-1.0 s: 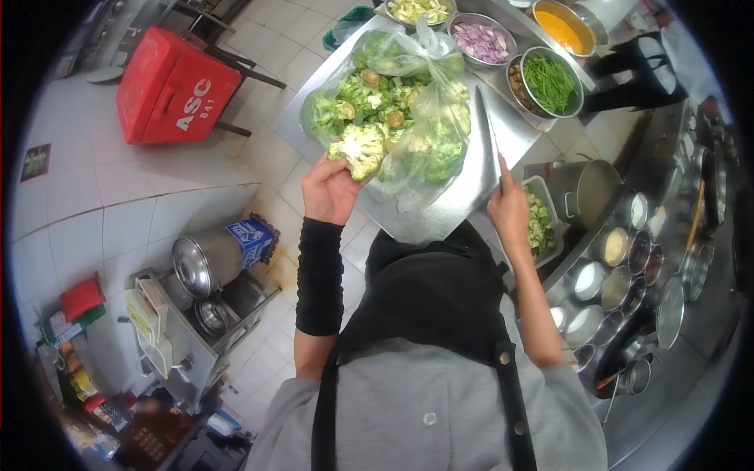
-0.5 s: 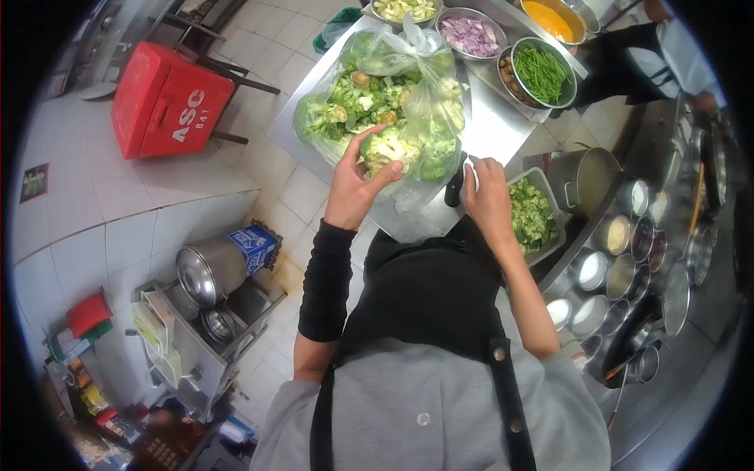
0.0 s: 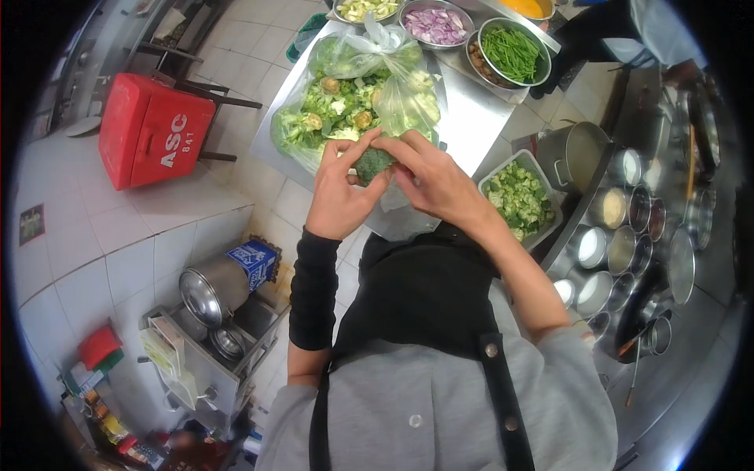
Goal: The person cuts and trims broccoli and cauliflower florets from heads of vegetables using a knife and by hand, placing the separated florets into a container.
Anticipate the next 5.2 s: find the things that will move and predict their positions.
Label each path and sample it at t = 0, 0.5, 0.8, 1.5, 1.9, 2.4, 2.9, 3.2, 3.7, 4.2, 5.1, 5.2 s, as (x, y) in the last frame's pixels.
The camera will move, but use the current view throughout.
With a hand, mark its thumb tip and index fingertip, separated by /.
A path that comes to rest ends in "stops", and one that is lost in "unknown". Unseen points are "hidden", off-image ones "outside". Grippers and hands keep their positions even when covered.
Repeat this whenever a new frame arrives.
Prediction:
broccoli head: (373, 164) (376, 161) (386, 157) (355, 149) (363, 153) (354, 157) (355, 150) (342, 149) (337, 147) (342, 149) (347, 158) (344, 157)
long kitchen knife with black handle: (442, 124) (442, 124) (442, 124) (442, 124) (442, 124) (442, 124) (443, 125) (470, 136) (400, 135) (374, 149) (371, 168) (372, 167)
small broccoli floret: hidden (459, 160) (439, 175) (500, 208) hidden hidden hidden hidden hidden hidden hidden hidden
left hand: (383, 173)/(382, 131) (351, 156)/(371, 139) (373, 155)/(375, 138) (359, 163)/(352, 133) (356, 161)/(351, 130) (364, 176)/(337, 143) (354, 163)/(337, 147) (342, 161)/(331, 155) (331, 160)/(322, 154) (336, 158)/(325, 143) (343, 170)/(335, 162) (339, 169)/(331, 162)
right hand: (399, 171)/(379, 140) (438, 157)/(441, 147) (412, 170)/(412, 159) (494, 197)/(493, 199) (527, 203)/(528, 203) (455, 183)/(457, 186) (440, 166)/(453, 151) (477, 179)/(487, 176) (436, 187)/(446, 187) (422, 193)/(431, 192) (425, 208)/(398, 168) (427, 207)/(399, 168)

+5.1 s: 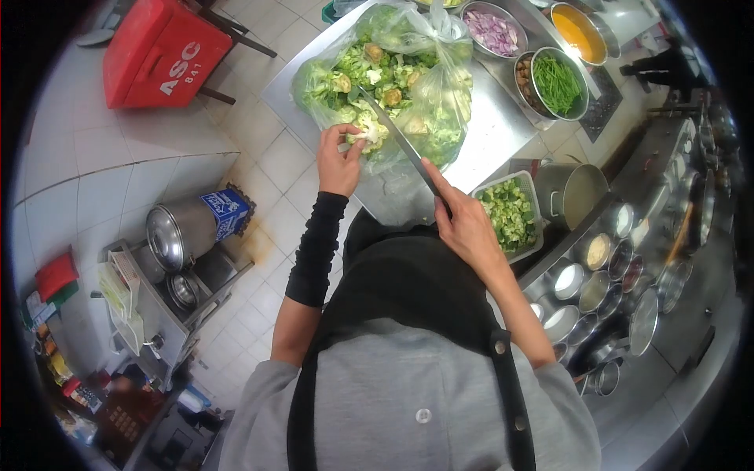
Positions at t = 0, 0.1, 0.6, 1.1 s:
right hand: (440, 204)/(428, 158) (443, 204)/(429, 158) (445, 201)/(444, 160) (434, 193)/(444, 200)

